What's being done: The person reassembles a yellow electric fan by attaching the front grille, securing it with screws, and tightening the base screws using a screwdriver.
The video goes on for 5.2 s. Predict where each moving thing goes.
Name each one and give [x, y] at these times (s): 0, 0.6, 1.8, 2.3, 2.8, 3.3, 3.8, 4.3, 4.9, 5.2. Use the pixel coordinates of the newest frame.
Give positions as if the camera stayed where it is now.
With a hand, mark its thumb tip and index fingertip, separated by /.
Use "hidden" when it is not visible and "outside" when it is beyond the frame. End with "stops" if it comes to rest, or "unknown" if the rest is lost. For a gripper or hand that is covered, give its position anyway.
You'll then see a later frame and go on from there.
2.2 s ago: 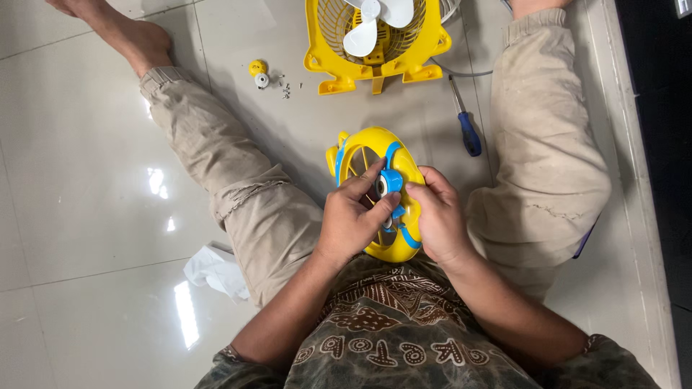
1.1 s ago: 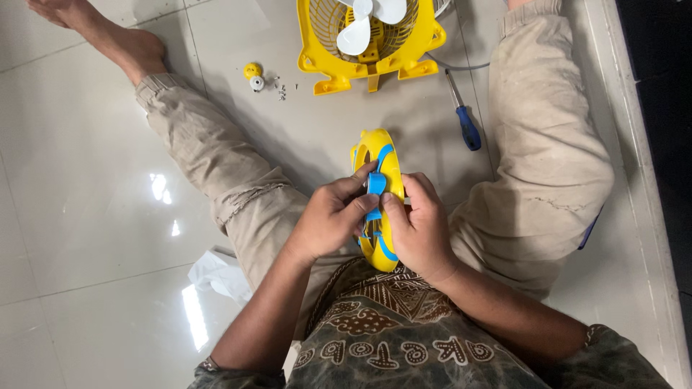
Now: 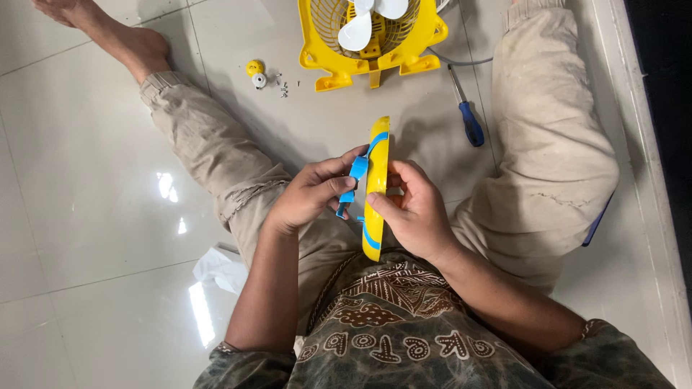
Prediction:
yellow front fan grille: [376, 189] [377, 187] [383, 194] [381, 196] [384, 196] [388, 197] [384, 200] [378, 199] [369, 198] [383, 182]
blue goggle eyes piece: [353, 184] [355, 187] [359, 195] [356, 198] [359, 201] [373, 198] [365, 197] [359, 194] [355, 181] [345, 160]
left hand: [351, 183]/[364, 150] [355, 189]/[364, 151] [360, 196]/[368, 160] [357, 198]/[367, 163] [360, 202]/[369, 166] [400, 232]/[368, 167] [380, 224]/[367, 164] [376, 219]/[359, 163] [372, 207]/[361, 151] [362, 182]/[354, 135]
right hand: [370, 195]/[374, 165] [368, 197]/[372, 169] [380, 175]/[382, 169] [379, 177]/[380, 172] [382, 180]/[383, 176] [388, 182]/[392, 176] [382, 179]/[385, 174] [375, 180]/[380, 172] [370, 170]/[371, 163] [359, 152]/[361, 145]

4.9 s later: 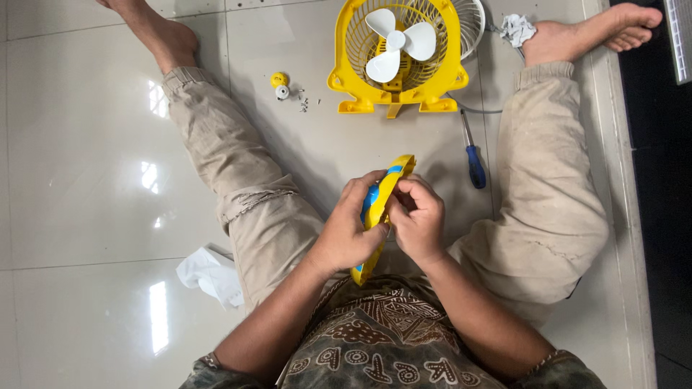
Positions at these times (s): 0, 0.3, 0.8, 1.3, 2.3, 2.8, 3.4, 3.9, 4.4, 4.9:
yellow front fan grille: [381, 218] [393, 204] [401, 204] [400, 200] [385, 205] [388, 203] [393, 201] [393, 199] [393, 192] [395, 193]
blue goggle eyes piece: [370, 200] [359, 178] hidden hidden [353, 189] [356, 190] [359, 190] [358, 187] stops
blue-handled screwdriver: [472, 152] [472, 152] [472, 152] [472, 152] [484, 147] [490, 146] [490, 145] [490, 145] [492, 140] [462, 182]
left hand: [382, 227]/[380, 172] [373, 201]/[371, 156] [358, 191]/[366, 157] [359, 186]/[366, 155] [357, 164]/[347, 164] [359, 161]/[357, 162] [352, 169]/[357, 151] [341, 213]/[344, 212] [339, 192]/[329, 179] [349, 186]/[351, 175]
right hand: [384, 192]/[387, 185] [375, 172]/[378, 166] [364, 165]/[370, 166] [362, 168]/[367, 165] [480, 163]/[490, 151] [480, 166]/[497, 148] [485, 162]/[498, 147] [485, 158]/[498, 145] [489, 149]/[496, 144] [458, 198]/[467, 186]

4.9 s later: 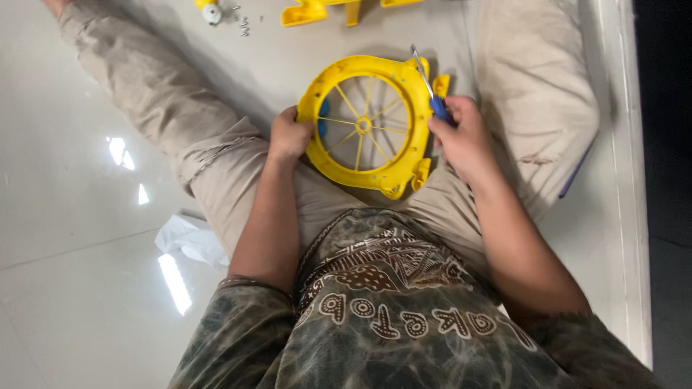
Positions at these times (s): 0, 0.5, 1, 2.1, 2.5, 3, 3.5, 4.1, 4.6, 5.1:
blue goggle eyes piece: [323, 118] [318, 112] [311, 105] [311, 104] hidden hidden hidden hidden hidden hidden
blue-handled screwdriver: [435, 99] [354, 124] [330, 104] [315, 91] [304, 100] [310, 93] [304, 91] [297, 92] [299, 91] [291, 84]
left hand: [312, 123]/[313, 111] [320, 124]/[324, 96] [322, 120]/[329, 97] [323, 120]/[330, 96] [327, 125]/[333, 105] [325, 125]/[333, 108] [322, 126]/[330, 111] [320, 123]/[328, 106] stops
right hand: [432, 119]/[440, 105] [392, 130]/[386, 114] [379, 104]/[368, 94] [364, 88]/[357, 69] [353, 107]/[350, 90] [343, 98]/[345, 70] [336, 103]/[325, 71] [334, 87]/[320, 61] [329, 83]/[331, 65] [326, 87]/[325, 54]

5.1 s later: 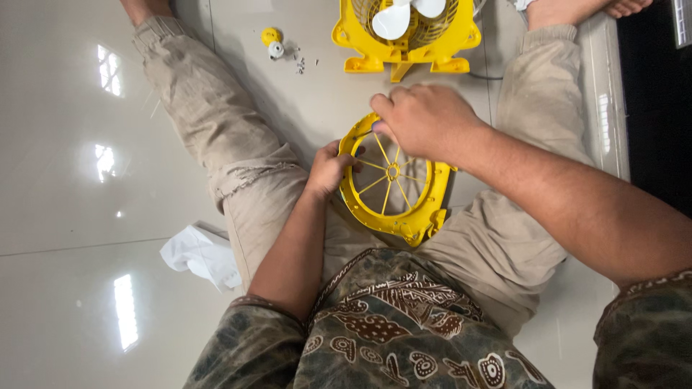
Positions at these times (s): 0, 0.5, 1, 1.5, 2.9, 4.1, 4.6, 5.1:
yellow front fan grille: [393, 172] [394, 171] [393, 172] [394, 173] [395, 176] [394, 174] [375, 154] [374, 150]
blue-handled screwdriver: [376, 126] [385, 127] [384, 133] [389, 132] [366, 146] [397, 143] [494, 167] [507, 160]
left hand: [353, 159]/[359, 146] [353, 159]/[360, 147] [357, 157]/[360, 146] [359, 158]/[362, 149] [360, 161]/[361, 150] [359, 161]/[362, 151] [325, 147]/[310, 122] [323, 160]/[318, 159]
right hand: [382, 133]/[388, 106] [381, 134]/[386, 113] [387, 139]/[398, 122] [389, 137]/[400, 122] [399, 142]/[394, 131] [388, 140]/[392, 125] [473, 166]/[469, 162] [473, 167]/[473, 165]

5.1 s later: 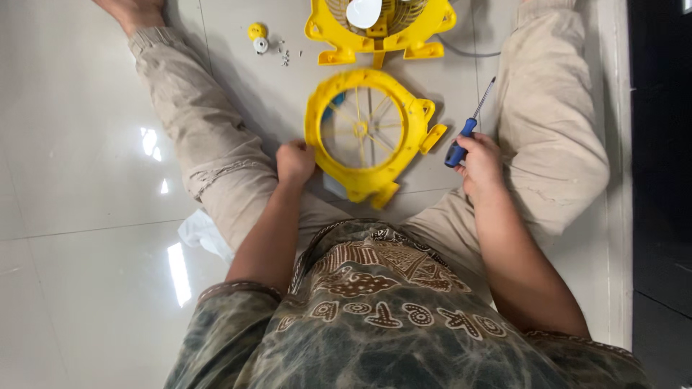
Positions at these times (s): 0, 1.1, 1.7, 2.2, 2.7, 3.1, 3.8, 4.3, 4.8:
yellow front fan grille: [361, 129] [378, 153] [377, 165] [374, 165] [503, 91] [596, 92] [523, 86] [439, 95] [397, 115]
blue goggle eyes piece: [334, 104] [377, 111] [381, 118] [384, 123] [564, 42] [668, 56] [613, 48] [446, 3] [399, 37]
blue-handled screwdriver: [469, 126] [457, 124] [450, 131] stops
yellow fan body with white blades: [378, 14] [378, 14] [378, 14] [378, 14] [356, 7] [362, 109] stops
left hand: [311, 141]/[307, 141] [325, 145]/[327, 133] [358, 91]/[366, 102] [319, 77]/[320, 76] [315, 73]/[321, 73] [321, 176]/[323, 175] [430, 207]/[434, 163] [386, 153]/[391, 152] [342, 164]/[350, 154]
right hand: [461, 139]/[461, 137] [452, 130]/[471, 122] [431, 130]/[423, 131] [427, 130]/[419, 134] [621, 114]/[585, 115] outside/[655, 130] [639, 137]/[613, 126] [600, 130]/[681, 93] [491, 145]/[490, 118]

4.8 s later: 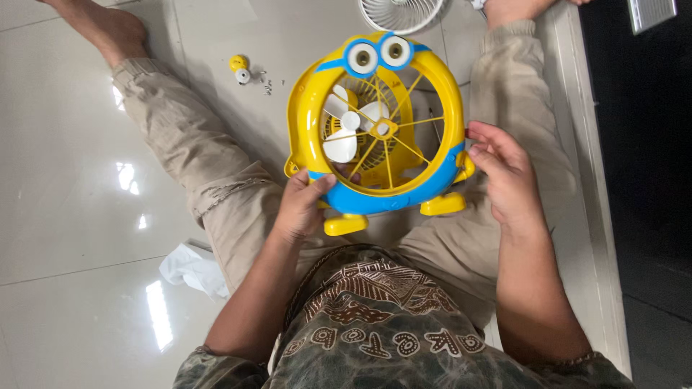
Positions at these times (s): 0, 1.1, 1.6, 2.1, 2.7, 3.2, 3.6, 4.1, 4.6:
yellow front fan grille: [383, 129] [382, 139] [383, 139] [347, 121] [302, 91] [332, 80] [364, 116] [360, 135] [370, 126]
blue goggle eyes piece: [378, 55] [376, 66] [386, 62] [331, 47] [260, 25] [314, 10] [362, 47] [356, 67] [380, 63]
crumpled white tissue: outside outside outside outside outside [437, 41] [386, 123] [376, 131] [368, 128]
left hand: [333, 179]/[340, 168] [319, 132]/[290, 78] [268, 134]/[253, 112] [295, 135]/[286, 128] [263, 116]/[263, 118] [290, 109]/[282, 110] [322, 143]/[311, 142] [323, 160]/[312, 162] [336, 152]/[324, 153]
right hand: [475, 150]/[472, 124] [449, 172]/[455, 154] [449, 175]/[456, 154] [434, 165]/[436, 142] outside [429, 68]/[435, 49] [381, 130]/[380, 117] [380, 137]/[377, 120] [371, 140]/[365, 119]

